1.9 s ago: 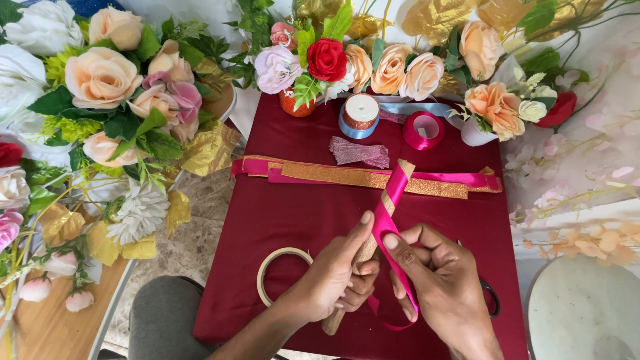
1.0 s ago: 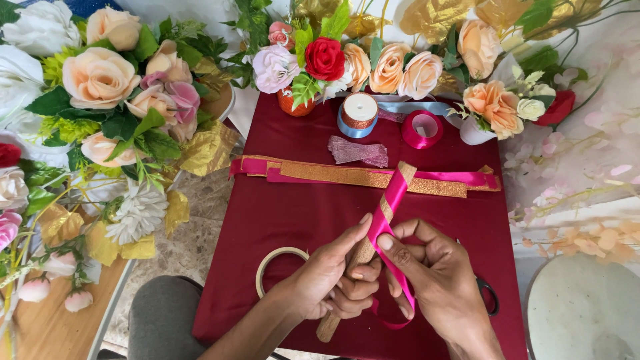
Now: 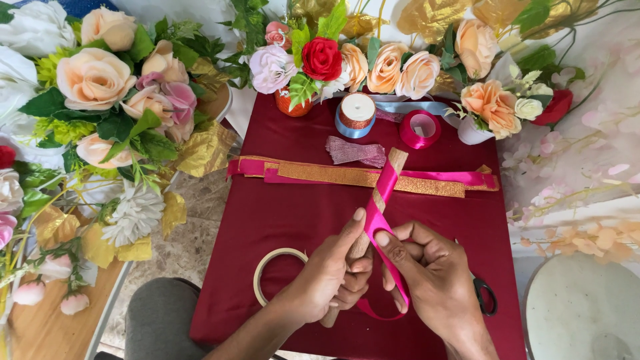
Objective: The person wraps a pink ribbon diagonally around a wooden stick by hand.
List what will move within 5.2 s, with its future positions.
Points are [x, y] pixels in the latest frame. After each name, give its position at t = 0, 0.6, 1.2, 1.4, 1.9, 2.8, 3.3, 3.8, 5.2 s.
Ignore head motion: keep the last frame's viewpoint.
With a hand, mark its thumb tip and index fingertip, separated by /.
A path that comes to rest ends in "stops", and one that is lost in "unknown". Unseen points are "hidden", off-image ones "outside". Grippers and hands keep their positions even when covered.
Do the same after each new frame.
wooden stick: [364, 238] [365, 240] [366, 239] [365, 242] [367, 249] [367, 226] [369, 231] [372, 237] [371, 216]
left hand: [360, 208]/[347, 266] [362, 210]/[350, 270] [362, 210]/[351, 270] [362, 212]/[350, 273] [366, 218]/[348, 279] [359, 206]/[350, 265] [362, 212]/[349, 272] [364, 221]/[345, 278] [355, 207]/[349, 265]
right hand: [381, 239]/[377, 254] [382, 240]/[379, 259] [383, 244]/[384, 261] [381, 244]/[381, 261] [378, 249]/[363, 247] [382, 238]/[381, 256] [382, 241]/[381, 258] [379, 247]/[364, 234] [381, 235]/[378, 253]

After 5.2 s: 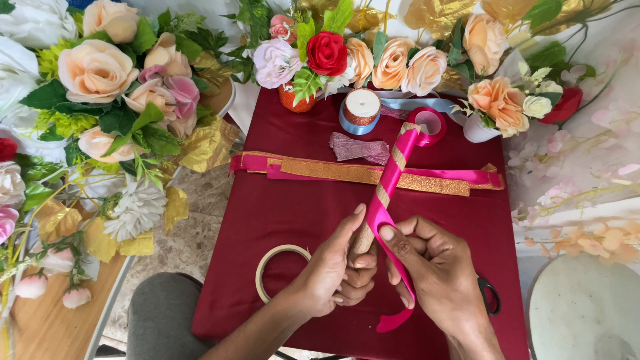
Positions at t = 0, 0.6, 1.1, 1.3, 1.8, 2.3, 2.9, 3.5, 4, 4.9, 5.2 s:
wooden stick: [375, 213] [379, 215] [384, 219] [394, 211] [385, 208] [377, 200] [381, 203] [390, 204] [408, 196] [380, 193] [383, 192]
pink satin ribbon: [378, 212] [380, 215] [383, 221] [392, 214] [385, 211] [376, 206] [377, 213] [385, 213] [402, 205] [376, 204] [378, 204]
left hand: [359, 204]/[352, 262] [366, 208]/[351, 270] [370, 213]/[355, 276] [380, 216]/[374, 279] [369, 209]/[356, 265] [362, 202]/[349, 258] [363, 207]/[349, 266] [370, 209]/[371, 278] [381, 223]/[385, 264] [360, 207]/[353, 259] [363, 207]/[356, 259]
right hand: [385, 232]/[382, 251] [382, 239]/[386, 257] [384, 242]/[371, 243] [391, 230]/[385, 237] [385, 231]/[376, 227] [382, 232]/[382, 253] [380, 237]/[382, 254] [384, 236]/[375, 237] [398, 224]/[393, 228] [380, 233]/[379, 249] [380, 232]/[379, 249]

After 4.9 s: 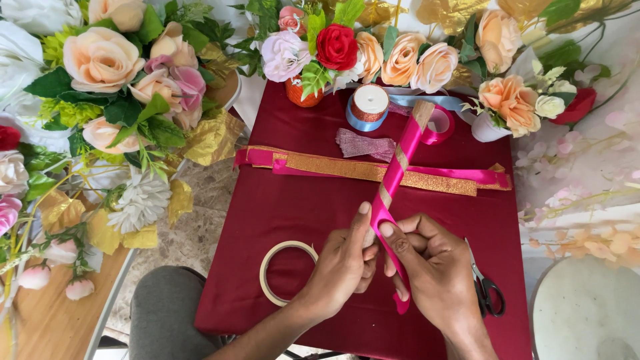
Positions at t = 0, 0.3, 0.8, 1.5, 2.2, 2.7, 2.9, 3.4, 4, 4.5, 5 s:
wooden stick: [387, 190] [390, 190] [398, 194] [403, 192] [391, 182] [395, 182] [399, 183] [402, 192] [364, 214] [336, 185] [330, 183]
pink satin ribbon: [383, 202] [385, 202] [397, 195] [403, 192] [390, 184] [395, 184] [398, 185] [401, 193] [363, 212] [336, 185] [331, 184]
left hand: [367, 204]/[358, 256] [370, 204]/[361, 257] [375, 205]/[360, 261] [378, 213]/[368, 265] [366, 202]/[368, 266] [365, 202]/[361, 263] [367, 203]/[359, 264] [380, 213]/[409, 266] [376, 245]/[362, 253] [357, 207]/[355, 216] [359, 207]/[359, 209]
right hand: [386, 231]/[385, 247] [387, 230]/[385, 247] [388, 235]/[383, 218] [391, 228]/[388, 236] [387, 228]/[385, 243] [389, 230]/[387, 245] [390, 232]/[380, 216] [394, 240]/[385, 243] [370, 257]/[366, 269] [418, 216]/[411, 196] [396, 223]/[383, 223]

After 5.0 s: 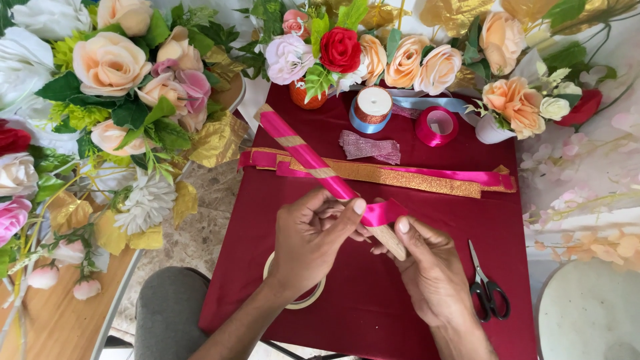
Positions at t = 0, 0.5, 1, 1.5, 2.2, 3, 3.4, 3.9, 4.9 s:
wooden stick: [333, 184] [346, 194] [340, 202] [339, 203] [340, 205] [335, 205] stops
pink satin ribbon: [334, 185] [349, 196] [346, 204] [343, 204] [340, 205] [337, 205] stops
left hand: [361, 208]/[361, 211] [374, 215]/[372, 222] [365, 198]/[363, 232] [363, 200]/[377, 213] [361, 199]/[378, 210] [361, 200]/[366, 216] [358, 197]/[366, 217] [362, 199]/[363, 222] [368, 204]/[376, 215]
right hand: [399, 224]/[386, 224] [393, 218]/[386, 214] [394, 221]/[398, 220] [401, 214]/[400, 224] [398, 217]/[399, 235] [399, 217]/[411, 260] [399, 219]/[396, 214] [399, 217]/[425, 266] [399, 223]/[400, 211]

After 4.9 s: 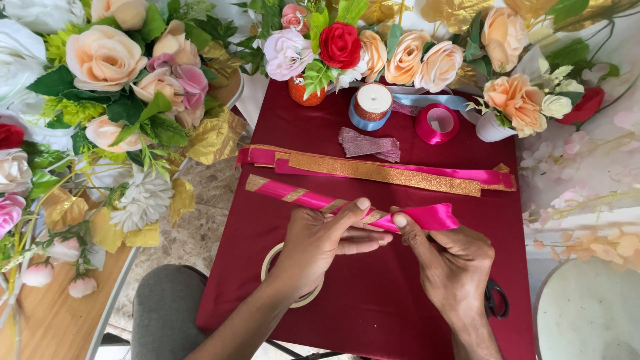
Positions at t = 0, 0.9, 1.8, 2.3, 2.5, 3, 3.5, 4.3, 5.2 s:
wooden stick: [336, 207] [334, 207] [333, 209] [323, 212] [324, 210] [322, 211] [318, 213] stops
pink satin ribbon: [336, 207] [334, 207] [331, 208] [322, 211] [322, 210] [320, 210] [318, 213] stops
left hand: [368, 203]/[377, 214] [371, 202]/[385, 212] [370, 202]/[377, 213] [372, 208]/[383, 216] [369, 215]/[375, 221] [375, 208]/[387, 215] stops
right hand: [399, 222]/[401, 211] [400, 220]/[400, 210] [396, 223]/[397, 211] [394, 222]/[392, 219] [397, 221]/[394, 214] [394, 227]/[392, 217] [397, 221]/[392, 230] [395, 222]/[391, 217] [392, 225]/[391, 215]

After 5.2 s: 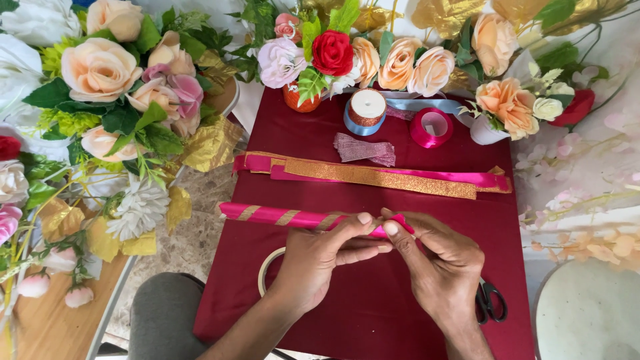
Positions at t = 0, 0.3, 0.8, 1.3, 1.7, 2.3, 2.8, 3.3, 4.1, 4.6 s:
wooden stick: [312, 220] [307, 221] [305, 223] [300, 226] [305, 223] [292, 231] [302, 225] [307, 231] [314, 243] [313, 243]
pink satin ribbon: [312, 220] [307, 221] [307, 223] [304, 226] [307, 223] [298, 231] [306, 225] [309, 232] [314, 243] [313, 243]
left hand: [369, 218]/[376, 222] [368, 220]/[380, 220] [367, 223]/[378, 219] [373, 228]/[379, 220] [385, 248]/[378, 221] [380, 248]/[374, 230] [381, 240]/[385, 225] [383, 248]/[385, 238] [358, 254]/[355, 255] [351, 261]/[355, 248]
right hand: [386, 230]/[386, 220] [391, 228]/[385, 218] [392, 228]/[388, 216] [391, 230]/[393, 200] [390, 239]/[393, 220] [389, 241]/[380, 222] [392, 243]/[389, 226] [415, 243]/[388, 231] outside outside

